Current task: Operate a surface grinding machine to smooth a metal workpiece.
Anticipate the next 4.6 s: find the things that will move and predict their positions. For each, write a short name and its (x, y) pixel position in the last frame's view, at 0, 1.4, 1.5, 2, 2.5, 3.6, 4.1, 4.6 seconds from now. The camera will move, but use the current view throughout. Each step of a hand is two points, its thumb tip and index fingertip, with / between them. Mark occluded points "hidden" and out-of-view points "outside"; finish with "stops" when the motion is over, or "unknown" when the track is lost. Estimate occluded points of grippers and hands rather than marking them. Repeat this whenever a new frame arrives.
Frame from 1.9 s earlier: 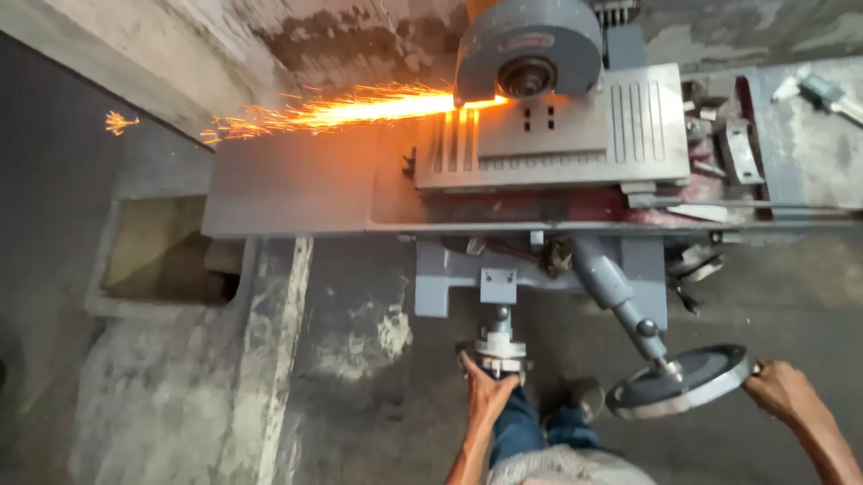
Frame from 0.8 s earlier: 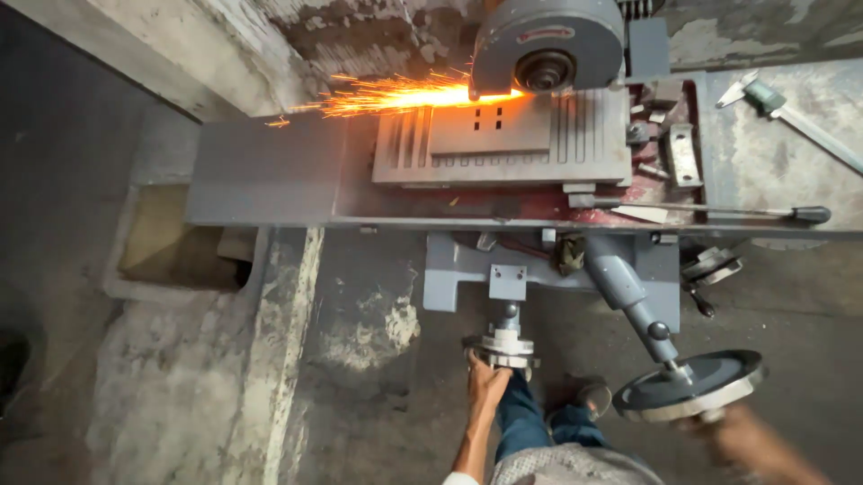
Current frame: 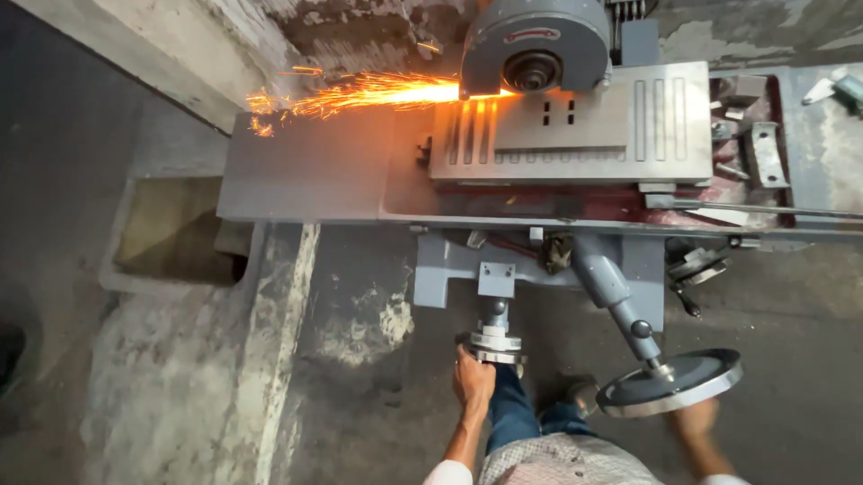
left hand: (485, 351)/(466, 341) (478, 361)/(468, 346) (476, 359)/(465, 345) (480, 355)/(475, 355) (508, 372)/(469, 350) (524, 379)/(491, 355) (538, 360)/(526, 379) (527, 350)/(528, 364)
right hand: (688, 406)/(701, 394) (600, 425)/(607, 443) (636, 402)/(637, 411) (597, 429)/(600, 422) (667, 386)/(677, 372) (741, 389)/(738, 386) (712, 375)/(709, 375) (699, 359)/(697, 357)

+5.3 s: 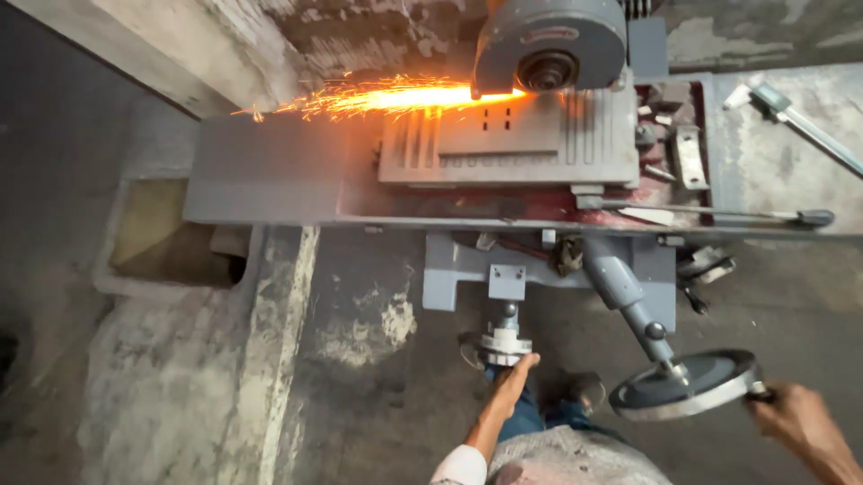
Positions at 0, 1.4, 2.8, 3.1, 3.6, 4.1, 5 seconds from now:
left hand: (531, 358)/(534, 361) (526, 354)/(535, 358) (494, 351)/(502, 353) (525, 367)/(474, 345) (541, 378)/(487, 348) (535, 375)/(479, 339) (533, 372)/(476, 350)
right hand: (751, 402)/(752, 403) (641, 447)/(638, 426) (677, 433)/(674, 431) (698, 386)/(704, 372) (706, 383)/(711, 380) (762, 397)/(762, 397) (629, 429)/(629, 425)

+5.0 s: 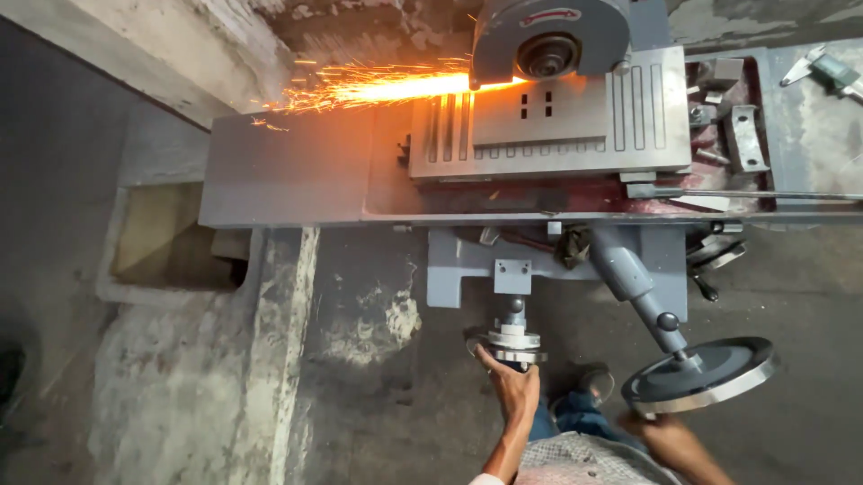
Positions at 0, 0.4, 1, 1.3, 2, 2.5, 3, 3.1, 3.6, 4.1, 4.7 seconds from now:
large chrome-rimmed handwheel: (699, 375) (690, 371) (689, 376) (677, 367) (687, 374) (682, 369) (681, 367) (678, 366) (685, 383) (686, 379) (677, 388)
small handwheel with dial: (511, 348) (504, 347) (501, 349) (494, 354) (501, 346) (502, 346) (502, 344) (500, 343) (500, 353) (504, 346) (495, 357)
left hand: (533, 367)/(475, 346) (522, 367)/(470, 344) (509, 384)/(458, 363) (494, 368)/(463, 347) (489, 360)/(472, 338) (493, 365)/(491, 354) (481, 353)/(475, 345) (480, 353)/(475, 345) (483, 351)/(478, 341) (483, 348)/(477, 349) (486, 352)/(471, 353)
right hand: (632, 419)/(632, 415) (735, 397)/(730, 398) (749, 370)/(758, 368) (622, 417)/(617, 402) (732, 397)/(733, 402) (643, 387)/(641, 378) (629, 395)/(636, 392) (683, 368)/(682, 364) (611, 424)/(615, 409) (647, 412)/(649, 398) (609, 438)/(609, 422)

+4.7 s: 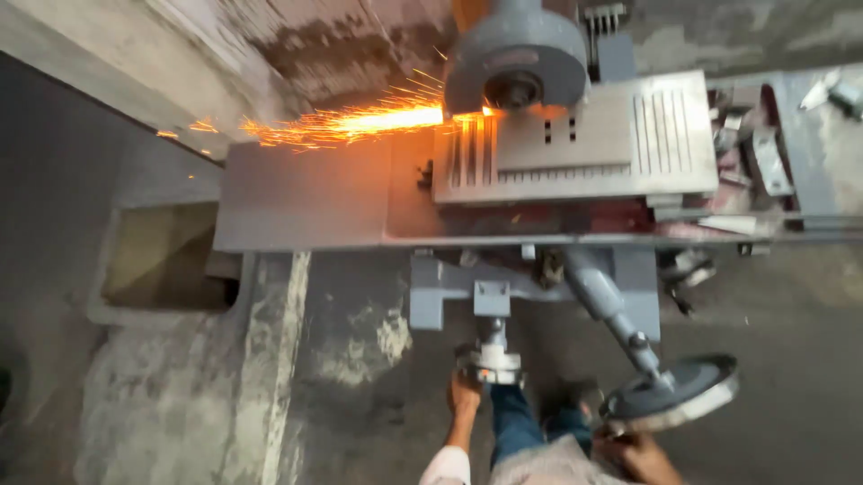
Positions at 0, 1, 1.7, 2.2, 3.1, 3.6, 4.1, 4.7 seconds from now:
large chrome-rimmed handwheel: (670, 395) (675, 379) (682, 385) (674, 380) (686, 381) (680, 385) (676, 383) (683, 375)
small handwheel with dial: (492, 368) (496, 357) (500, 356) (495, 355) (501, 356) stops
left hand: (483, 364)/(469, 365) (537, 377)/(506, 377) (537, 359)/(537, 367) (533, 354)/(522, 356) (530, 358)/(523, 353) (496, 355)/(522, 360) (499, 352)/(526, 363) (467, 349)/(525, 362)
right hand: (605, 447)/(605, 431) (697, 409)/(698, 405) (613, 433)/(619, 432) (695, 362)/(703, 358) (731, 407)/(728, 409) (662, 393)/(664, 376) (647, 397)/(651, 390) (618, 424)/(622, 420)

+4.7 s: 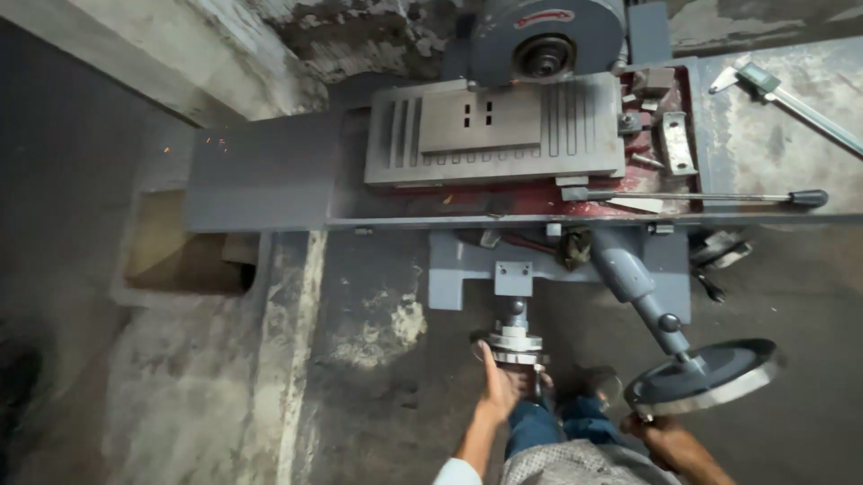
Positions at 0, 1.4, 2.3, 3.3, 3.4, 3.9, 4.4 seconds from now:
large chrome-rimmed handwheel: (701, 377) (707, 373) (697, 379) (692, 376) (689, 362) (700, 376) (701, 380)
left hand: (477, 344)/(537, 360) (528, 375)/(487, 340) (514, 372)/(467, 348) (506, 369)/(483, 342) (506, 366)/(476, 340) (499, 355)/(479, 343) (492, 349)/(488, 346)
right hand: (631, 425)/(636, 422) (769, 392)/(779, 401) (641, 402)/(645, 396) (712, 369)/(708, 359) (636, 404)/(636, 391) (661, 420)/(663, 420) (736, 403)/(730, 414)

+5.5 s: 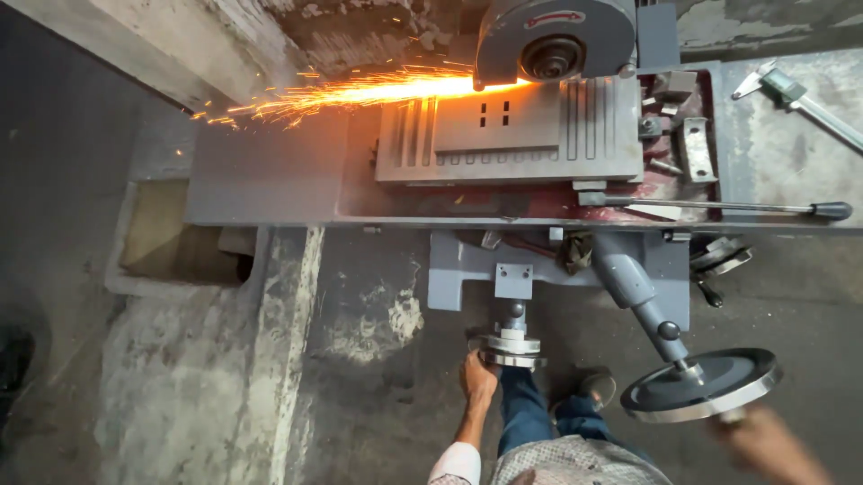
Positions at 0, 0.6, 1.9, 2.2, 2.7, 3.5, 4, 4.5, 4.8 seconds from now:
left hand: (495, 352)/(487, 350) (514, 378)/(487, 361) (552, 359)/(535, 355) (551, 354)/(537, 357) (556, 359)/(539, 359) (539, 361)/(539, 356) (543, 362)/(544, 360) (527, 352)/(539, 363) (521, 350)/(540, 364)
right hand: (718, 425)/(716, 416) (735, 376)/(734, 362) (609, 431)/(611, 426) (758, 404)/(767, 416) (762, 385)/(776, 389) (713, 380)/(721, 372) (727, 412)/(724, 412) (758, 403)/(772, 412) (616, 420)/(613, 421)

